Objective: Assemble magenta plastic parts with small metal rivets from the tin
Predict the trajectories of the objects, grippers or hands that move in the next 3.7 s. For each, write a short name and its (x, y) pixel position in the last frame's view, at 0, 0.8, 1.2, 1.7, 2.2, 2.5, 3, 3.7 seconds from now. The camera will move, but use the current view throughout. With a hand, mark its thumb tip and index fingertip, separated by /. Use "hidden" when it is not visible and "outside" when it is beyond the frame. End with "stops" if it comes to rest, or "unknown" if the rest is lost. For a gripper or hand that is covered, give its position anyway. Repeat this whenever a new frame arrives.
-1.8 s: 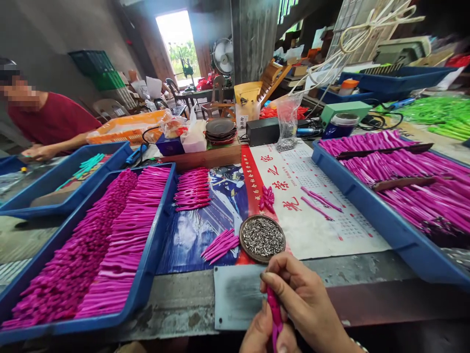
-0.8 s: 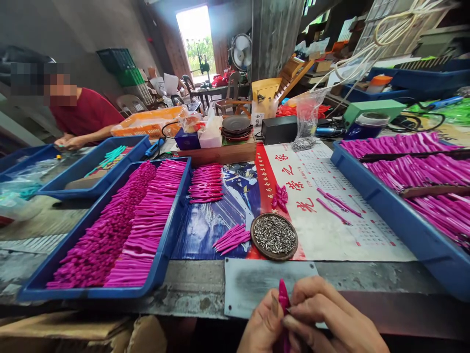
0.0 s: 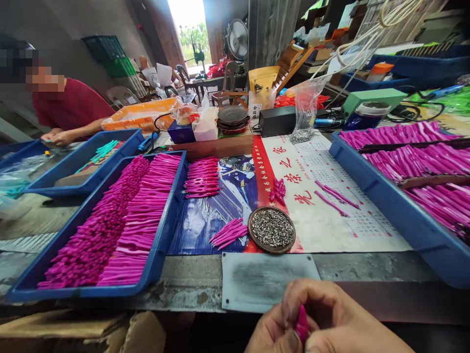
magenta plastic assembly with two legs: (302, 326) (294, 317) (284, 318) (288, 317) (274, 319) (267, 326) (270, 321) (272, 317)
right hand: outside/(296, 323) (294, 329)/(286, 314) (283, 324)/(274, 303) (287, 341)/(286, 319) (278, 249)/(272, 249) (276, 227)/(277, 235) (277, 220)/(278, 227) (282, 297)/(289, 318)

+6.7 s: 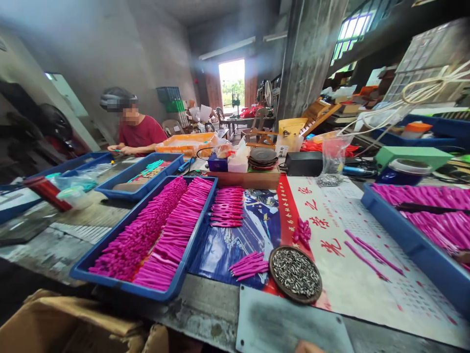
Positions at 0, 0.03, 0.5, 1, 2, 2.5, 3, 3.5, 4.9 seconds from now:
long magenta plastic leg piece: hidden hidden hidden (358, 251) hidden hidden outside outside outside
long magenta plastic leg piece: hidden hidden hidden hidden (270, 267) outside outside outside outside

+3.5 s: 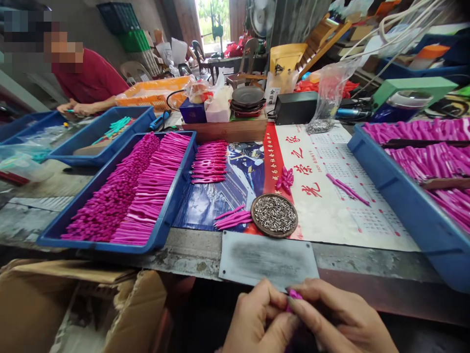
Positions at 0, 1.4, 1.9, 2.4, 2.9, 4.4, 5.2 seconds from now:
long magenta plastic leg piece: (296, 296) (299, 323) (292, 314) (301, 323) (302, 327) hidden (288, 317)
long magenta plastic leg piece: (290, 298) (295, 325) (287, 315) (295, 324) (298, 328) hidden (280, 320)
left hand: (299, 309)/(286, 319) (305, 293)/(291, 293) (303, 292)/(289, 294) (308, 303)/(294, 308) (314, 305)/(296, 301) unknown
right hand: (292, 301)/(293, 316) (282, 269)/(295, 286) (282, 277)/(291, 291) (292, 288)/(300, 306) (286, 278)/(299, 294) (268, 182)/(269, 183) (296, 281)/(294, 281)

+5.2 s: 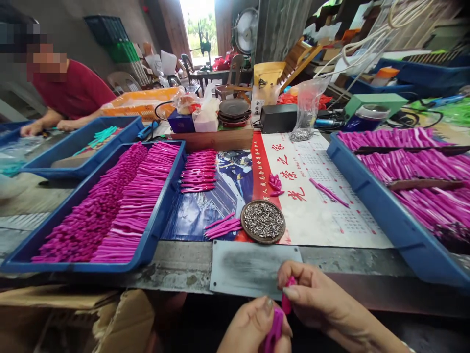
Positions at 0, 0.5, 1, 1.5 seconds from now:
long magenta plastic leg piece: (278, 328) (283, 332) (284, 336) (285, 343)
long magenta plastic leg piece: (271, 331) (274, 335) (278, 341) (277, 349)
short magenta plastic body piece: (289, 294) (288, 292) (287, 306) (287, 302)
left hand: (271, 297)/(286, 330) (272, 296)/(291, 332) (274, 305)/(293, 336) (273, 308)/(294, 342)
right hand: (284, 288)/(283, 289) (285, 264)/(280, 284) (284, 281)/(279, 300) (285, 273)/(280, 292)

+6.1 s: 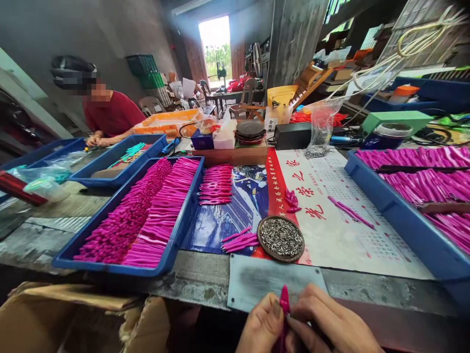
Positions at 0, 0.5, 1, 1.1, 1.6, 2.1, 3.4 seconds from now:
long magenta plastic leg piece: (284, 335) (293, 344) (302, 352) outside (274, 334) (272, 333) outside
long magenta plastic leg piece: (281, 335) (289, 345) outside outside (268, 338) (267, 336) outside
short magenta plastic body piece: (284, 299) (296, 311) (299, 320) (302, 323) (274, 304) (272, 301) (293, 319)
left hand: (278, 302)/(284, 324) (294, 320)/(291, 332) (293, 329)/(310, 347) (289, 322)/(313, 352) (265, 299)/(286, 318) (265, 293)/(281, 344) (285, 320)/(306, 341)

